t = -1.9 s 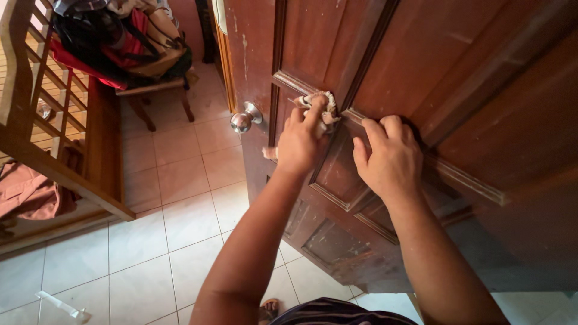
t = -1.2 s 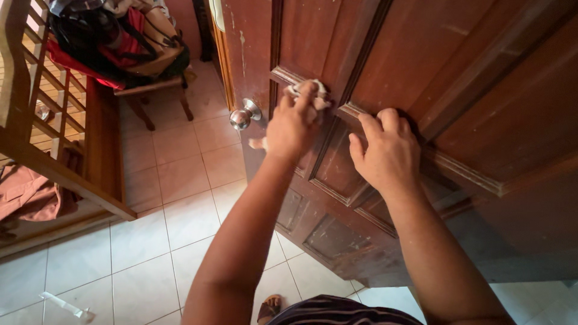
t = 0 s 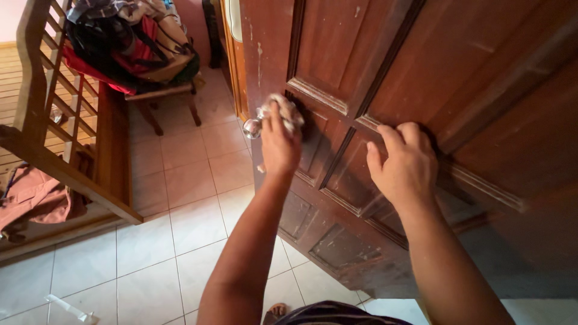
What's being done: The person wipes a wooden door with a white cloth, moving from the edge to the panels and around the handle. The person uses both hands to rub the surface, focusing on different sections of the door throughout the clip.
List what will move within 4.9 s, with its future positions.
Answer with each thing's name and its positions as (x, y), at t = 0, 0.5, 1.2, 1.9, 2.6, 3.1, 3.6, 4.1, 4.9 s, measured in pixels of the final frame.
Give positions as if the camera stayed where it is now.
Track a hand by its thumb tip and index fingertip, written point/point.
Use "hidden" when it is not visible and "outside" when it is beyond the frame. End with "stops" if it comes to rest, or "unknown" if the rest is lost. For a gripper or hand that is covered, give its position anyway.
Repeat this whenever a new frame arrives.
white cloth: (284, 114) (280, 63) (277, 34) (278, 86) (272, 93) (295, 131) (299, 118) (295, 129) (294, 111)
brown paneled wooden door: (421, 132) (409, 121) (408, 120) (412, 123) (415, 125) (415, 128) (420, 128) (420, 123) (417, 122)
left hand: (294, 127)/(271, 102) (296, 76)/(270, 46) (291, 48)/(260, 19) (295, 93)/(272, 68) (280, 88)/(249, 80) (305, 143)/(282, 118) (309, 135)/(287, 107) (307, 143)/(281, 118) (307, 123)/(292, 98)
right hand: (371, 145)/(381, 127) (346, 123)/(343, 110) (350, 122)/(347, 108) (352, 119)/(350, 103) (351, 118)/(349, 103) (352, 122)/(350, 106) (359, 122)/(356, 108) (351, 122)/(346, 108) (346, 128)/(343, 113)

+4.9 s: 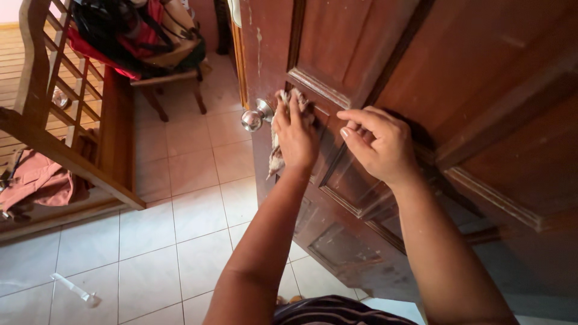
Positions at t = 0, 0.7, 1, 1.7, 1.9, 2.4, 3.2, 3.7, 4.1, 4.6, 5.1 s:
white cloth: (294, 107) (293, 113) (306, 104) (303, 108) (309, 109) (313, 148) (308, 174) (302, 180) (276, 174) (292, 175) (299, 183)
brown paneled wooden door: (421, 128) (416, 137) (416, 137) (416, 137) (416, 137) (416, 137) (416, 137) (416, 137) (397, 141) stops
left hand: (308, 120)/(293, 93) (310, 127)/(291, 102) (317, 116)/(291, 89) (314, 110)/(284, 88) (318, 118)/(300, 91) (323, 162)/(325, 146) (318, 185)/(318, 172) (312, 196)/(314, 179) (289, 184)/(296, 168) (298, 190)/(304, 173) (303, 195)/(312, 178)
right hand: (345, 130)/(342, 113) (342, 131)/(340, 116) (342, 132)/(340, 117) (342, 131)/(341, 115) (342, 130)/(341, 115) (347, 131)/(345, 117) (323, 213)/(323, 187) (319, 225)/(316, 204) (319, 225)/(318, 206) (311, 223)/(310, 205) (312, 226)/(311, 206)

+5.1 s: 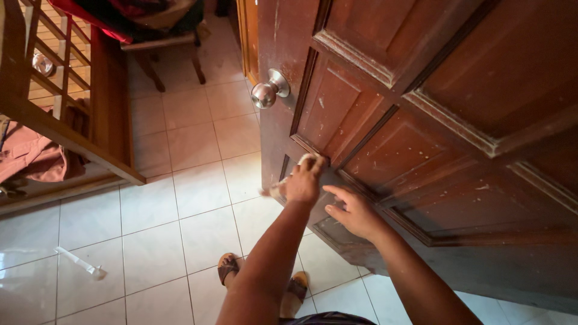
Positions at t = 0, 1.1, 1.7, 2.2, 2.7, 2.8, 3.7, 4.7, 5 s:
white cloth: (309, 162) (295, 155) (286, 148) (302, 156) (291, 146) (281, 144) (261, 96) (274, 34) (279, 38)
brown paneled wooden door: (450, 121) (440, 120) (446, 122) (444, 130) (442, 129) (436, 128) (423, 108) (422, 105) (417, 102)
left hand: (313, 175)/(323, 157) (309, 160)/(309, 149) (294, 151)/(289, 146) (309, 153)/(301, 151) (293, 142)/(287, 143) (277, 140)/(272, 137) (266, 91)/(263, 83) (284, 37)/(265, 12) (287, 39)/(270, 26)
right hand: (326, 209)/(324, 187) (336, 212)/(334, 192) (341, 213)/(338, 195) (336, 208)/(333, 192) (321, 200)/(319, 185) (317, 198)/(314, 182) (316, 180)/(315, 167) (310, 175)/(310, 162) (315, 133)/(310, 115)

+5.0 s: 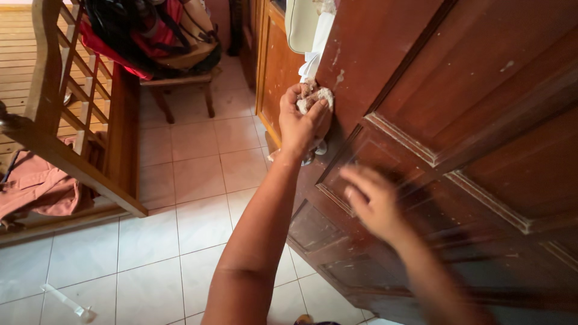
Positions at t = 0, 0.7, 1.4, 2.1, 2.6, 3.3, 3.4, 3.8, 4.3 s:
white cloth: (316, 99) (330, 83) (328, 76) (324, 85) (331, 76) (358, 124) (360, 127) (386, 69) (380, 102)
brown paneled wooden door: (459, 177) (452, 170) (454, 171) (449, 169) (452, 170) (445, 164) (445, 164) (441, 166) (446, 168)
left hand: (324, 101)/(308, 89) (338, 82)/(333, 81) (344, 82)/(332, 79) (339, 87)/(327, 84) (345, 81)/(334, 79) (331, 101)/(351, 116) (325, 104)/(351, 118) (331, 121)/(313, 94) (333, 133)/(314, 96)
right hand: (349, 190)/(344, 173) (361, 136)/(357, 126) (358, 138)/(357, 129) (356, 139)/(353, 128) (356, 138)/(355, 128) (346, 132)/(361, 96) (355, 130)/(354, 98) (354, 82)/(355, 67) (333, 104)/(342, 86)

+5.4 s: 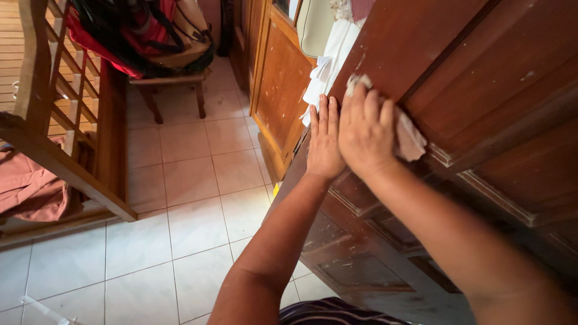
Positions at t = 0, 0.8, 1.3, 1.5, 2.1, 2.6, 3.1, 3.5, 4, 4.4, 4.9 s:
white cloth: (396, 125) (404, 99) (402, 89) (393, 108) (401, 88) (454, 41) (480, 21) (471, 47) (524, 33) (548, 24) (548, 30)
brown paneled wooden door: (473, 172) (482, 167) (481, 161) (478, 162) (485, 154) (520, 147) (548, 136) (563, 142) (575, 144) (545, 175) (532, 178)
left hand: (350, 135)/(337, 99) (350, 139)/(333, 98) (350, 139)/(330, 97) (350, 139)/(330, 97) (356, 135)/(334, 97) (379, 106)/(354, 64) (393, 87)/(367, 41) (403, 84)/(374, 38) (433, 84)/(401, 31) (435, 81)/(404, 30) (427, 88)/(400, 36)
right hand: (346, 111)/(356, 86) (357, 87)/(364, 61) (357, 74)/(364, 55) (343, 94)/(351, 69) (347, 90)/(350, 72) (385, 45)/(404, 6) (427, 24)/outside (418, 41)/outside (461, 40)/outside outside outside

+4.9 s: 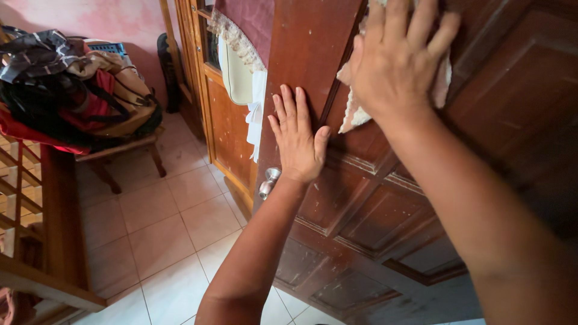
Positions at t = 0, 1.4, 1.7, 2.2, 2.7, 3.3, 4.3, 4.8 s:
white cloth: (390, 72) (380, 107) (369, 118) (388, 81) (376, 148) (460, 64) (459, 5) outside
brown paneled wooden door: (415, 181) (423, 174) (426, 175) (433, 179) (454, 181) (469, 189) (484, 163) (495, 152)
left hand: (328, 125)/(296, 90) (332, 155)/(313, 123) (350, 165)/(336, 124) (369, 147)/(344, 94) (373, 151)/(350, 100) (410, 125)/(389, 74) outside outside
right hand: (362, 50)/(383, 8) (332, 119)/(347, 76) (335, 132)/(334, 102) (402, 43)/outside (369, 157)/(372, 136) (471, 20)/outside outside outside

